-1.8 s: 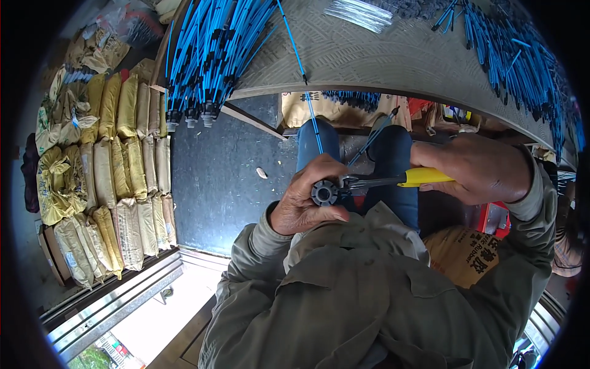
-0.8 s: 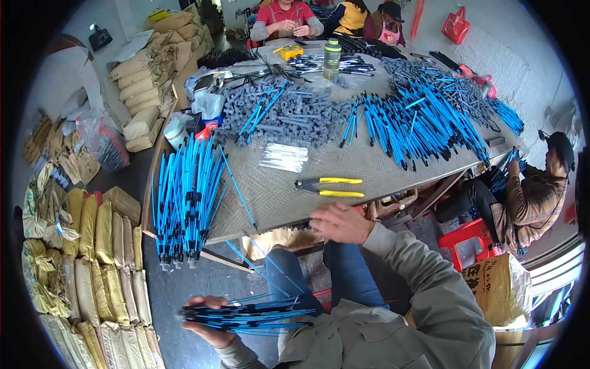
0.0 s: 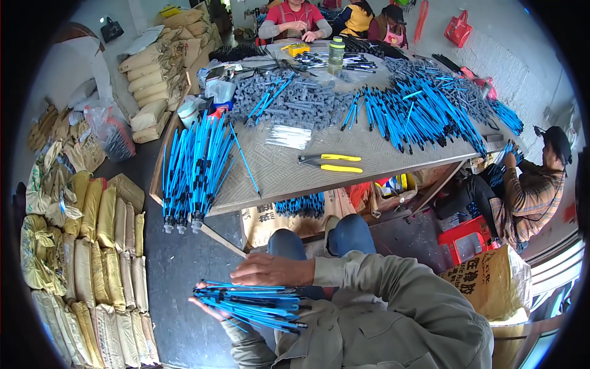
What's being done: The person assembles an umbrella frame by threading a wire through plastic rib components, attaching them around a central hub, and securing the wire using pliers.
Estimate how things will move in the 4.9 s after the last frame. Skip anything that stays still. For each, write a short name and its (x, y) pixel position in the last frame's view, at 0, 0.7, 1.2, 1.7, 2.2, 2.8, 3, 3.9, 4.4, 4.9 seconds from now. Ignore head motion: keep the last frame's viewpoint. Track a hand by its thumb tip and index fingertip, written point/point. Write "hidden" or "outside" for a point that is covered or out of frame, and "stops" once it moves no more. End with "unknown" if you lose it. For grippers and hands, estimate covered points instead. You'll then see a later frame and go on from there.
blue umbrella frame assembly: (251, 304) (288, 285) (306, 285) (308, 287) (306, 286) (303, 276) (305, 277) (306, 270) (301, 278) (300, 273)
left hand: (192, 298)/(197, 284) (258, 273)/(272, 264) (303, 300)/(292, 279) (305, 293)/(302, 282) (307, 298)/(300, 289) (307, 279)/(299, 281) (307, 278)/(300, 280) (313, 275)/(307, 274) (294, 279)/(300, 281) (307, 284)/(299, 279)
right hand: (259, 291)/(235, 279) (293, 294)/(282, 276) (316, 301)/(304, 278) (318, 293)/(309, 276) (316, 286)/(314, 273) (311, 277)/(307, 261) (316, 278)/(306, 261) (301, 258)/(302, 253) (304, 267)/(309, 263) (304, 264)/(306, 258)

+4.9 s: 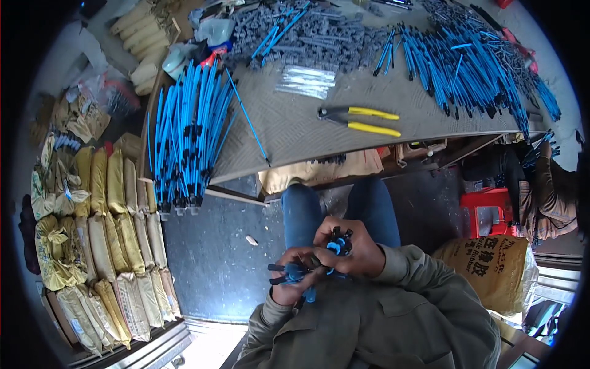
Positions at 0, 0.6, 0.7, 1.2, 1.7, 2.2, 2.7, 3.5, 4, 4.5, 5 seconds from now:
blue umbrella frame assembly: (316, 261) (302, 237) (308, 233) (310, 239) (327, 264) (332, 268) (340, 273) (334, 272) (334, 270) (332, 268) (334, 274)
grey plastic hub: hidden hidden hidden (283, 55) (325, 253) (332, 263) (341, 268) (334, 267) (333, 265) (332, 261) (335, 268)
left hand: (323, 271)/(315, 263) (302, 250)/(306, 234) (306, 247)/(310, 231) (310, 251)/(315, 233) (323, 273)/(320, 257) (335, 278)/(333, 258) (343, 276)/(331, 260) (333, 280)/(321, 264) (334, 276)/(320, 259) (330, 274)/(325, 258) (333, 285)/(326, 261)
right hand: (321, 255)/(324, 247) (323, 191)/(292, 140) (305, 91)/(296, 74) (308, 64)/(306, 55) (338, 230)/(318, 234) (361, 260)/(338, 218) (345, 270)/(337, 256) (337, 260)/(334, 259) (337, 266)/(332, 257) (337, 274)/(333, 247) (342, 278)/(335, 257)

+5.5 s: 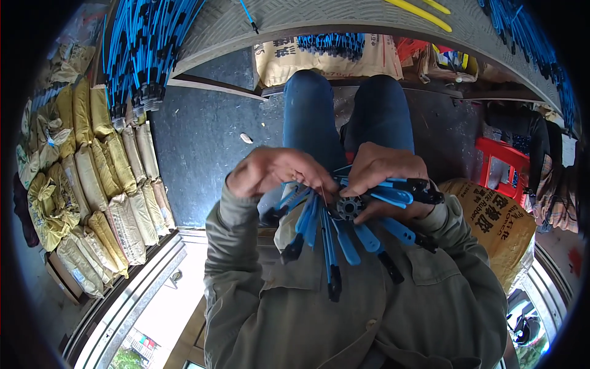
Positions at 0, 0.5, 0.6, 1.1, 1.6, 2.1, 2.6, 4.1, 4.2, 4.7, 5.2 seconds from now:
blue umbrella frame assembly: (343, 214) (339, 224) (338, 226) (342, 235) (338, 235) (341, 193) (319, 154) (331, 198) (330, 196) (327, 191) (329, 191)
grey plastic hub: (348, 206) (346, 215) (345, 216) (347, 229) (343, 230) (341, 188) (321, 151) (330, 202) (329, 200) (324, 194) (329, 193)
left hand: (280, 193)/(316, 163) (319, 225)/(322, 212) (321, 225)/(322, 211) (323, 235)/(325, 221) (320, 231)/(318, 212) (324, 142)/(320, 143) (310, 186)/(286, 141) (347, 221)/(340, 184) (348, 216)/(339, 181) (346, 202)/(334, 171) (354, 203)/(342, 172)
right hand: (356, 225)/(349, 192) (354, 234)/(347, 202) (354, 235)/(346, 203) (361, 244)/(349, 217) (356, 243)/(346, 216) (344, 206)/(344, 173) (312, 176)/(328, 139) (351, 202)/(347, 193) (347, 202)/(346, 193) (337, 195)/(345, 186) (341, 190)/(346, 183)

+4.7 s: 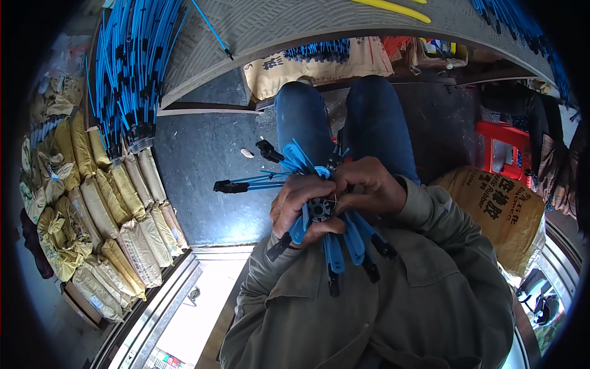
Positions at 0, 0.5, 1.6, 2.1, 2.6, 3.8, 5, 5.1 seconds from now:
yellow-handled pliers: (392, 7) (392, 7) outside (412, 46) (372, 143) (384, 207) (378, 198) (381, 213)
blue umbrella frame assembly: (323, 207) (325, 206) (319, 132) (311, 158) (311, 187) (322, 210) (310, 204) (310, 218)
grey plastic hub: (320, 209) (325, 208) (321, 144) (311, 172) (311, 190) (322, 212) (305, 207) (307, 219)
left hand: (343, 215)/(326, 186) (350, 216)/(335, 187) (342, 152)/(339, 139) (338, 176)/(331, 155) (338, 196)/(327, 166) (344, 241)/(345, 188) (342, 239)/(337, 183) (338, 244)/(339, 191)
right hand: (333, 209)/(341, 199) (337, 202)/(342, 194) (363, 9)/outside (393, 59)/(398, 46) (379, 106)/(355, 103) (419, 224)/(413, 195) (400, 214)/(380, 177) (410, 226)/(380, 193)

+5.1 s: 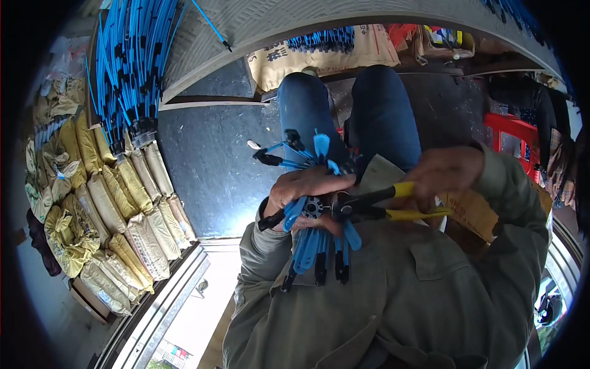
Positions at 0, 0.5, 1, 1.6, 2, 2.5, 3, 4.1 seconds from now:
yellow-handled pliers: (387, 202) (376, 162) (378, 150) (387, 161) (396, 155) outside outside outside
blue umbrella frame assembly: (315, 207) (322, 186) (327, 170) (329, 173) (341, 168) (332, 125) (56, 150) (120, 62)
grey plastic hub: (313, 208) (316, 188) (321, 179) (321, 182) (331, 176) (326, 145) hidden hidden
left hand: (344, 233)/(344, 179) (353, 208)/(335, 161) (359, 193)/(336, 152) (354, 206)/(343, 162) (360, 201)/(353, 165) (333, 162)/(327, 134) unknown
right hand: (417, 217)/(386, 182) (403, 162)/(381, 143) (412, 152)/(405, 138) (421, 179)/(421, 152) (423, 178)/(419, 149) (414, 0)/outside outside outside

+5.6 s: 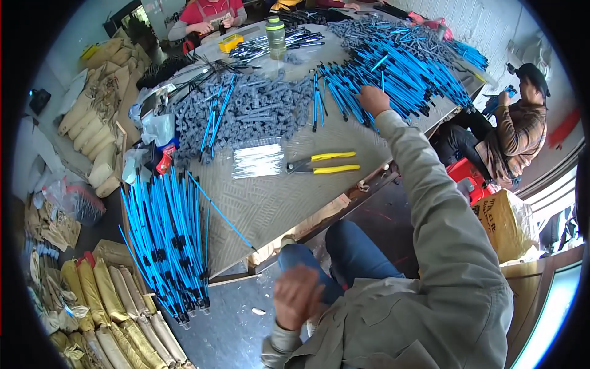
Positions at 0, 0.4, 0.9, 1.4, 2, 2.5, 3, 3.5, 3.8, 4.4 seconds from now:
blue umbrella rib: (316, 103) (316, 103) (319, 93) (302, 178) (303, 200) (285, 218) (341, 238) (351, 253) (355, 250) (349, 250)
blue umbrella rib: hidden hidden hidden hidden hidden (355, 95) (343, 91) (367, 46) (360, 54) (323, 31)
left hand: (319, 284)/(312, 271) (248, 260)/(224, 244) (332, 226)/(320, 211) (288, 175)/(274, 162) (268, 176)/(269, 172) (274, 218)/(270, 209) (333, 230)/(340, 226) (358, 245)/(372, 242) (357, 240)/(370, 237) (344, 239)/(359, 231)
right hand: (359, 95)/(364, 94) (350, 84)/(350, 79) (323, 104)/(326, 104) (343, 206)/(340, 197) (339, 224)/(336, 210) (358, 98)/(363, 97) (348, 99)/(350, 98) (369, 68)/(372, 65) (368, 62)/(367, 53) (315, 18)/(311, 12)

